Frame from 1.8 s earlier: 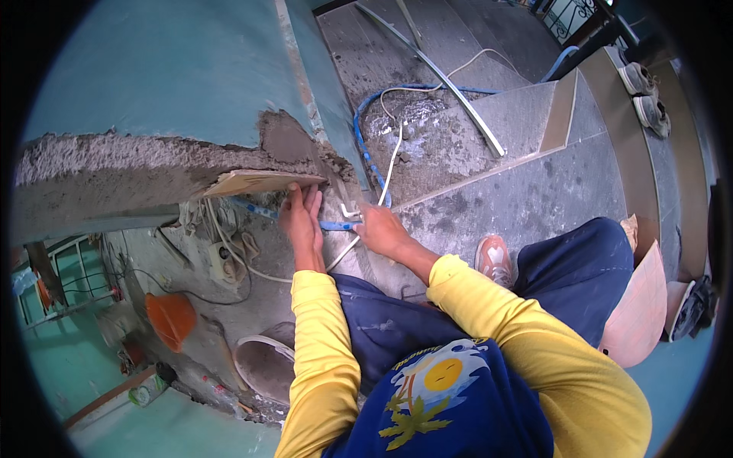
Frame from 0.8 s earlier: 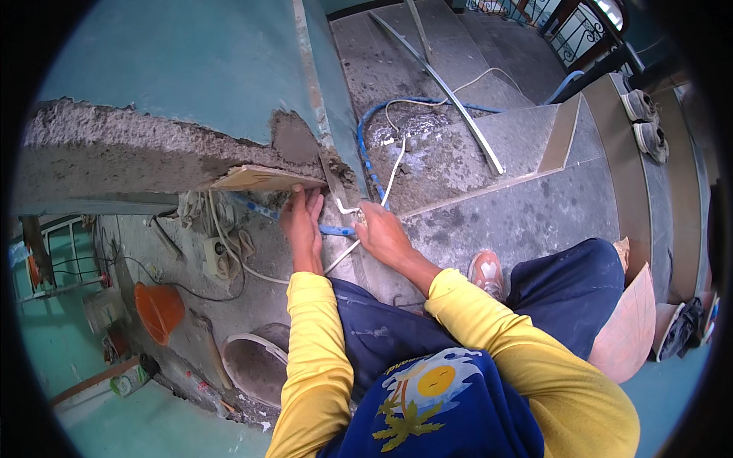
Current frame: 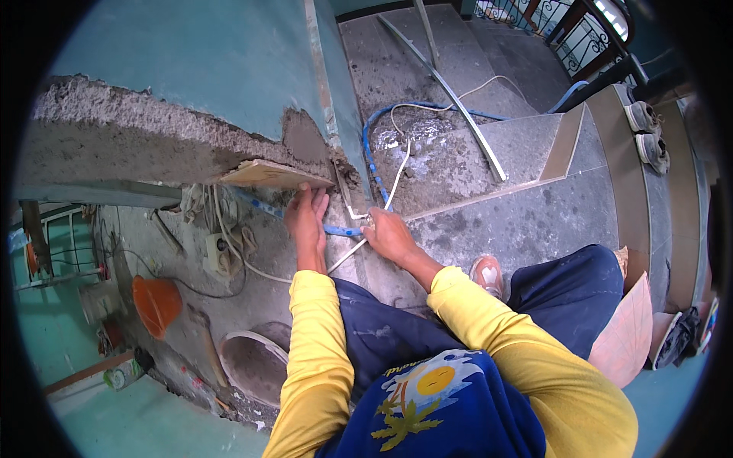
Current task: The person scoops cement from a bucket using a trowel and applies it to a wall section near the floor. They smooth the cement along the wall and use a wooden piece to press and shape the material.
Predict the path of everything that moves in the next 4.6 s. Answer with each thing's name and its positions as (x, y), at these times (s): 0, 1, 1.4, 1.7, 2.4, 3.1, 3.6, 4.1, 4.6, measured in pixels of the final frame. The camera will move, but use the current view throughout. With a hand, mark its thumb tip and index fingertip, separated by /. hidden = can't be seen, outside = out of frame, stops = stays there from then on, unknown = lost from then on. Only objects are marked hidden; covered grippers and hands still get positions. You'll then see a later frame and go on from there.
metal trowel with wooden handle: (348, 203) (347, 208) (359, 209) (348, 216) (365, 209) (366, 216) (349, 216) stops
right hand: (365, 230)/(371, 217) (363, 235)/(370, 225) (372, 237)/(380, 224) (366, 244)/(374, 228) (375, 229)/(380, 217) (376, 243)/(382, 230) (364, 245)/(371, 230) (362, 241)/(369, 226) (365, 235)/(371, 222)

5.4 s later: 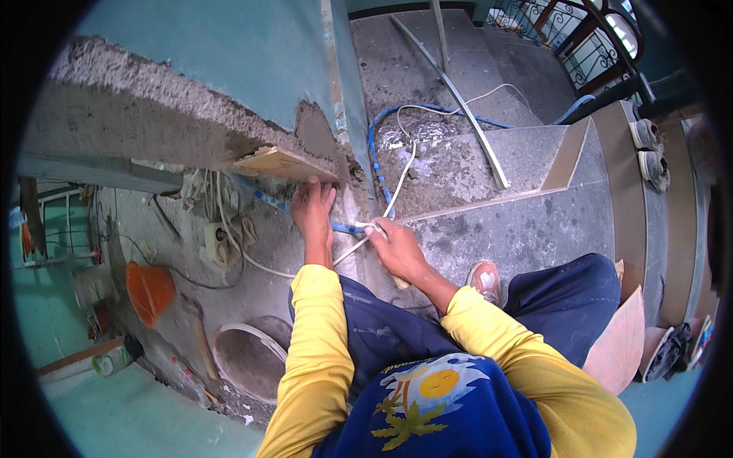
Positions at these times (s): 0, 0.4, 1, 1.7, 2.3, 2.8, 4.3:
metal trowel with wooden handle: (352, 211) (366, 186) (350, 201) (369, 186) (352, 202) (363, 200) (354, 210)

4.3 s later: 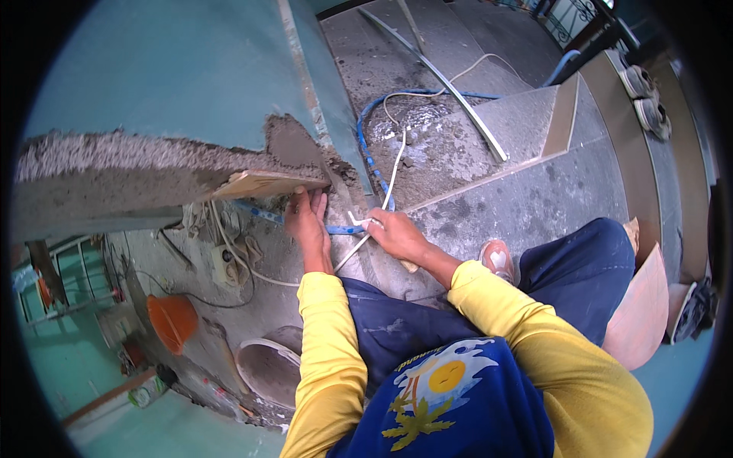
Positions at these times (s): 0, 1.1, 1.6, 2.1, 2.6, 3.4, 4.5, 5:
metal trowel with wooden handle: (349, 211) (357, 198) (354, 203) (358, 199) (341, 199) (345, 206) (320, 178) (303, 172)
right hand: (366, 226)/(370, 222) (368, 208)/(371, 206) (366, 214)/(370, 212) (371, 213)/(375, 214) (358, 218)/(364, 215) (364, 230)/(364, 221) (334, 195)/(340, 196) (324, 190)/(331, 192)

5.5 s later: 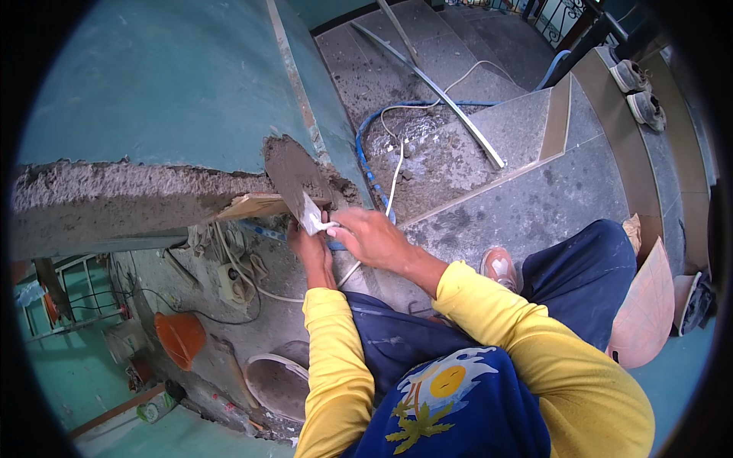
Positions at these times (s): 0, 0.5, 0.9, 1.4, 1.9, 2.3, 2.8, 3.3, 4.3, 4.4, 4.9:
metal trowel with wooden handle: (308, 212) (311, 186) (313, 223) (283, 216) (290, 215) (316, 188) (346, 217) (333, 208) (324, 233) (342, 225) (321, 196)
right hand: (335, 233)/(335, 222) (338, 204)/(341, 197) (344, 244)/(346, 236) (320, 237)/(322, 231) (320, 237)/(322, 233) (341, 203)/(344, 198) (374, 242)/(373, 232) (355, 248)/(352, 227) (353, 251)/(348, 243) (365, 251)/(359, 243) (341, 214)/(338, 208)

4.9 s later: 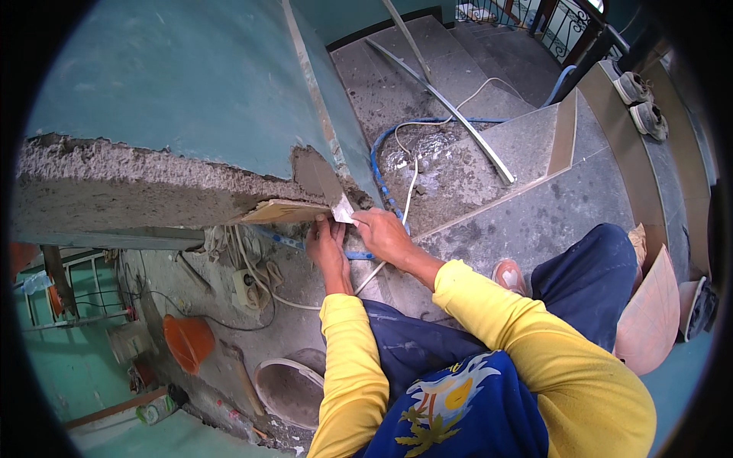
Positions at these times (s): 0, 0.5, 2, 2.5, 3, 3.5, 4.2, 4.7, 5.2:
metal trowel with wooden handle: (340, 206) (373, 234) (354, 206) (337, 199) (334, 198) (340, 203) (357, 209) (352, 212) (369, 231)
right hand: (359, 224)/(356, 218) (385, 248)/(382, 246) (371, 218)/(368, 214) (355, 216)/(351, 211) (353, 214)/(349, 210) (359, 219)/(355, 214) (369, 221)/(366, 219) (368, 225)/(365, 220) (379, 239)/(376, 238)

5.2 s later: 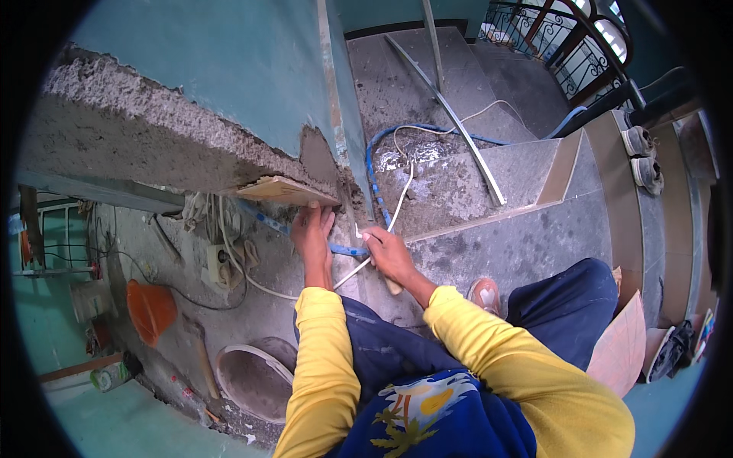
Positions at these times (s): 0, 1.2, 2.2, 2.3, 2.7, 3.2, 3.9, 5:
metal trowel with wooden handle: (356, 224) (335, 196) (333, 220) (349, 216) (337, 198) (324, 227) (358, 200) (358, 178)
right hand: (365, 235)/(362, 233) (349, 214)/(346, 212) (350, 244)/(347, 233) (361, 233)/(357, 227) (348, 212)/(345, 210) (348, 247)/(340, 238) (372, 214)/(365, 218) (366, 184)/(364, 187)

